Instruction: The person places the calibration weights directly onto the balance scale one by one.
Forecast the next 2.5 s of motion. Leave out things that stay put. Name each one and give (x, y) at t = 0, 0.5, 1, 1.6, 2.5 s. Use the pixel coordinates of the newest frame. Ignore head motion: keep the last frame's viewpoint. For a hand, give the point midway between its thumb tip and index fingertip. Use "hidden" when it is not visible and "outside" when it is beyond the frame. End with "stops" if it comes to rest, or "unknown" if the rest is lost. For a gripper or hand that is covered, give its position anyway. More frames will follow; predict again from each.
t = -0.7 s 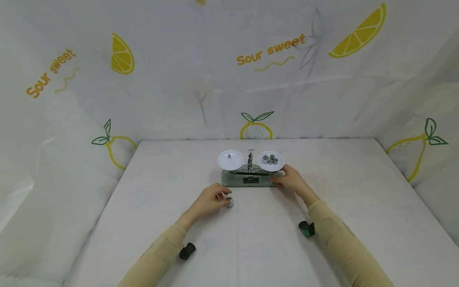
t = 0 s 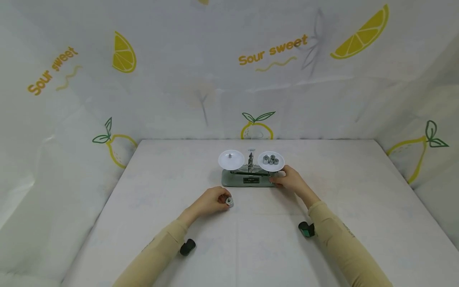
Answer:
large silver calibration weight: (229, 202) (227, 198) (227, 177) (229, 159) (230, 159)
left hand: (235, 205) (233, 201) (233, 180) (236, 161) (236, 160)

